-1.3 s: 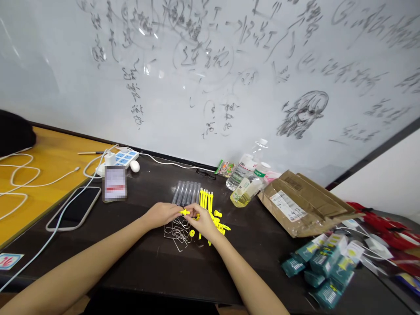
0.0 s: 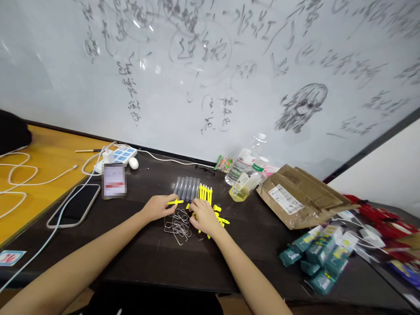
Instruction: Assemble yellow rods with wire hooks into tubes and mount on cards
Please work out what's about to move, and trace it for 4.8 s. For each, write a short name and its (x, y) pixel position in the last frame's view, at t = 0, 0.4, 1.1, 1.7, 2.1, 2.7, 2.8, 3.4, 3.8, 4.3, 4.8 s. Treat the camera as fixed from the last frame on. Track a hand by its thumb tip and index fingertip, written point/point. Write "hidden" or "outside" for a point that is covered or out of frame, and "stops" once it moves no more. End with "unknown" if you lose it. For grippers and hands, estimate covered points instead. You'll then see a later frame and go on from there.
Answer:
pile of wire hooks: (178, 226) (178, 226) (175, 224) hidden hidden (180, 208) (181, 209) (182, 208) (184, 207) (185, 205) (186, 203)
pile of yellow plastic parts: (217, 220) (217, 220) (217, 220) (217, 220) (217, 220) (217, 220) (217, 220) (217, 220) (217, 220) (207, 212) (208, 204)
left hand: (175, 207)/(177, 202) (177, 204)/(180, 200) (177, 204)/(179, 201) (173, 198)/(176, 196) (174, 197)/(177, 195) (176, 201)/(178, 198) (177, 209)/(179, 202) (176, 210)/(179, 203) (178, 213)/(181, 202) (179, 212)/(181, 202) (179, 209)/(182, 200)
right hand: (195, 215)/(191, 213) (195, 211)/(193, 210) (179, 235)/(178, 219) (170, 220)/(168, 217) (169, 213)/(169, 209) (184, 201)/(183, 201) (186, 206)/(185, 207) (188, 207)/(189, 207) (191, 210)/(193, 201) (199, 225)/(193, 216) (201, 215)/(194, 209)

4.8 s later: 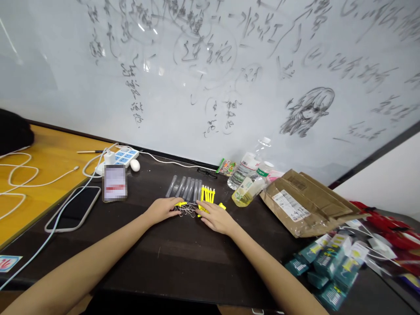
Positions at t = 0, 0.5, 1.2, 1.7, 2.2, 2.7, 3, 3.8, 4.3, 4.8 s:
yellow plastic rod: (180, 204) (179, 204) (180, 208) (179, 208) (176, 207) (178, 209) (178, 208) (180, 215) (175, 208) (176, 212)
wire hook: hidden hidden hidden (184, 222) (185, 212) (185, 211) (185, 210) (183, 211) (183, 212) hidden
pile of yellow plastic parts: (211, 210) (223, 215) (218, 213) stops
left hand: (180, 213)/(183, 203) (180, 209)/(183, 203) (179, 213)/(184, 206) (179, 212)/(180, 208) (178, 210)/(180, 208) (180, 214)/(181, 213) (178, 211)/(181, 211) (183, 220)/(183, 215) (178, 212)/(176, 213) (180, 215)/(175, 215)
right hand: (203, 220)/(196, 213) (193, 219)/(194, 215) (193, 223)/(193, 223) (194, 223)/(191, 225) (188, 215)/(188, 214) (182, 216)/(185, 215) (186, 214)/(188, 210) (186, 208)/(186, 210) (182, 212)/(185, 213) (182, 212)/(185, 215)

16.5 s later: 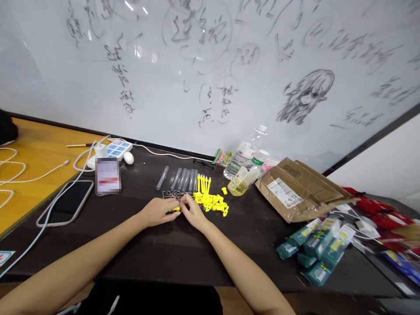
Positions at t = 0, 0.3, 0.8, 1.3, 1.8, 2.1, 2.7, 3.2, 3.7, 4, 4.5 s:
yellow plastic rod: (175, 209) (176, 207) (174, 200) (174, 200) (177, 204) (173, 199) (172, 196) (167, 197) (164, 203) (164, 202) (161, 208)
wire hook: hidden hidden (183, 198) (185, 199) (182, 204) (180, 208) (175, 216) (164, 217) (159, 222) (157, 222) (156, 225)
left hand: (179, 212)/(177, 211) (179, 210)/(177, 211) (168, 203)/(175, 200) (174, 201)/(177, 196) (174, 207)/(175, 207) (175, 201)/(171, 197) (174, 191)/(176, 190) (171, 188)/(174, 188) (172, 192)/(177, 190) (173, 193)/(174, 193) (172, 191)/(173, 195)
right hand: (181, 204)/(182, 206) (183, 200)/(183, 203) (190, 196)/(191, 195) (191, 198)/(191, 196) (180, 206)/(179, 200) (182, 201)/(185, 200) (174, 208)/(179, 207) (175, 206)/(170, 209) (187, 196)/(183, 203) (209, 185)/(205, 188) (213, 190)/(208, 192)

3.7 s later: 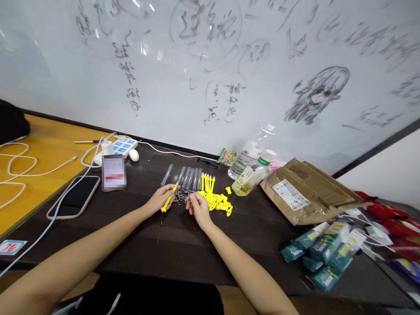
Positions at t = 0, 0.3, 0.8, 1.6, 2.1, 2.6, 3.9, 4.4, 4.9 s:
yellow plastic rod: (168, 200) (168, 199) (165, 205) (164, 207) (163, 209) (161, 212) (161, 214) stops
wire hook: (162, 219) (161, 219) (159, 222) (158, 226) (157, 226) (154, 232) (152, 234) stops
flat yellow plastic piece: hidden hidden hidden hidden (211, 195) (188, 201) (186, 202) (185, 204) (181, 202)
left hand: (176, 190)/(180, 188) (176, 191)/(178, 191) (176, 189)/(176, 193) (176, 190)/(177, 194) (176, 191)/(177, 193) (178, 192)/(176, 197) (182, 196)/(178, 199) stops
right hand: (191, 194)/(187, 201) (213, 184)/(209, 186) (217, 189)/(212, 191) (215, 202)/(211, 199) (211, 196)/(211, 196) (183, 203)/(188, 202) (184, 204)/(183, 203) (184, 206)/(182, 206) (184, 206)/(183, 208)

